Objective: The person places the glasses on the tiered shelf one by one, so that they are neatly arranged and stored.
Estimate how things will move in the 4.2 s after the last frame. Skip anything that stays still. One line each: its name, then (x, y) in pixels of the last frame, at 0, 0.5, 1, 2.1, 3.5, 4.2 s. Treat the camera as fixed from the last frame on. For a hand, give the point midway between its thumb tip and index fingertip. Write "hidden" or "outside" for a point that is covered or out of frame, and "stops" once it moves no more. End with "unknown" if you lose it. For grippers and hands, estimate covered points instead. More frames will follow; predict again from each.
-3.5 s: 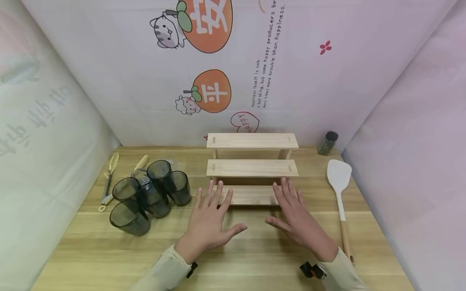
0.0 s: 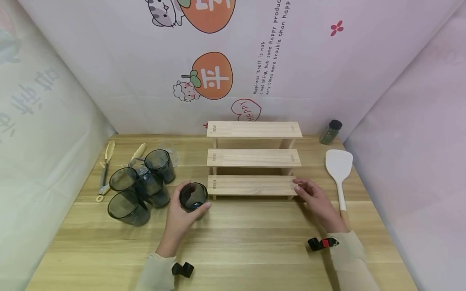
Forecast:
tall smoky blue glass: (194, 199) (221, 190) (264, 161) (296, 111) stops
left hand: (204, 192) (234, 184) (280, 153) (315, 95) (166, 176) (164, 179)

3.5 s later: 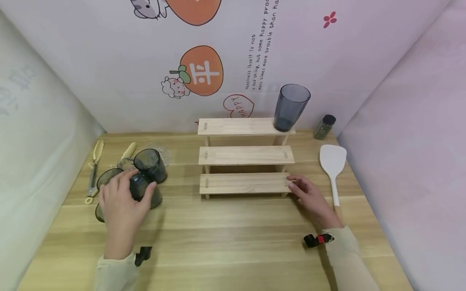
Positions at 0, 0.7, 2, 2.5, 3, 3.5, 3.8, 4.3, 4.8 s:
tall smoky blue glass: (145, 191) (146, 191) (168, 198) (169, 197) (168, 195) (169, 195) (178, 184) (222, 136) (248, 110)
left hand: (152, 178) (152, 180) (175, 192) (175, 190) (175, 188) (178, 186) (186, 174) (236, 128) (264, 96)

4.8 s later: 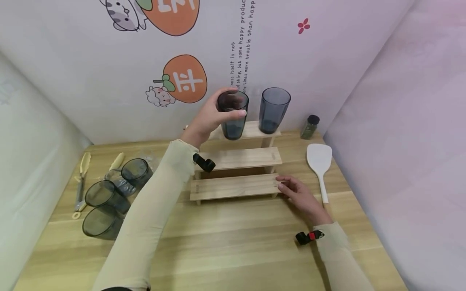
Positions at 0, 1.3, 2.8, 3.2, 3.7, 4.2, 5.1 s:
tall smoky blue glass: (103, 224) (103, 224) (119, 222) (119, 222) (122, 221) (124, 219) (169, 158)
left hand: (245, 101) (200, 140) (118, 213) (124, 213) (125, 212) (132, 209) (178, 151)

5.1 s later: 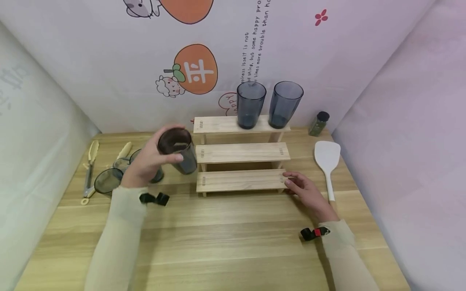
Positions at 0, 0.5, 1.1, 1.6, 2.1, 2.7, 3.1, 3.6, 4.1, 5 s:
tall smoky blue glass: (178, 150) (204, 113) (213, 106) stops
medium smoky gray glass: (110, 182) (110, 182) (110, 182) (110, 182) (110, 182) (114, 185) (116, 185) (122, 191) (123, 194) (126, 196)
left hand: (188, 143) (215, 102) (224, 94) (211, 89) (166, 143) (118, 177) (118, 174) (124, 183) (127, 186) (132, 186)

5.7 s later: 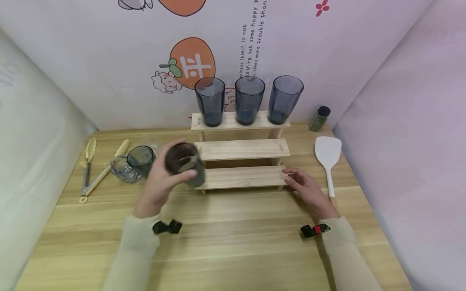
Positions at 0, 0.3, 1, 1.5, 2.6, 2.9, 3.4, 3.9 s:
medium smoky gray glass: (185, 164) (253, 142) (278, 139) (279, 135) stops
medium smoky gray glass: (142, 161) (142, 161) (142, 161) (142, 161) (146, 163) (147, 168) (152, 174) (155, 175)
left hand: (197, 157) (268, 132) (290, 129) (283, 132) (149, 151) (151, 155) (155, 166) (158, 166)

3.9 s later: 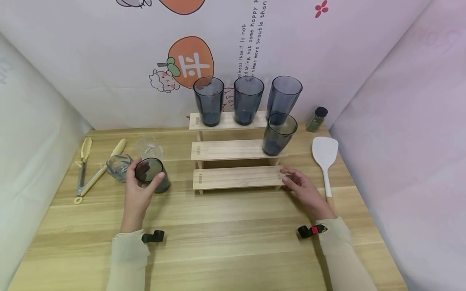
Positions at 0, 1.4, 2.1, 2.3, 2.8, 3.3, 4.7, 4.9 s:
medium smoky gray glass: (152, 175) (166, 148) (207, 139) stops
short faceted blue-gray glass: (119, 167) (119, 167) (119, 167) (119, 167) (119, 167) (119, 167) (126, 169) (132, 175)
left hand: (156, 166) (177, 139) (219, 131) (221, 130) (214, 136) (195, 139) (127, 164) (131, 171)

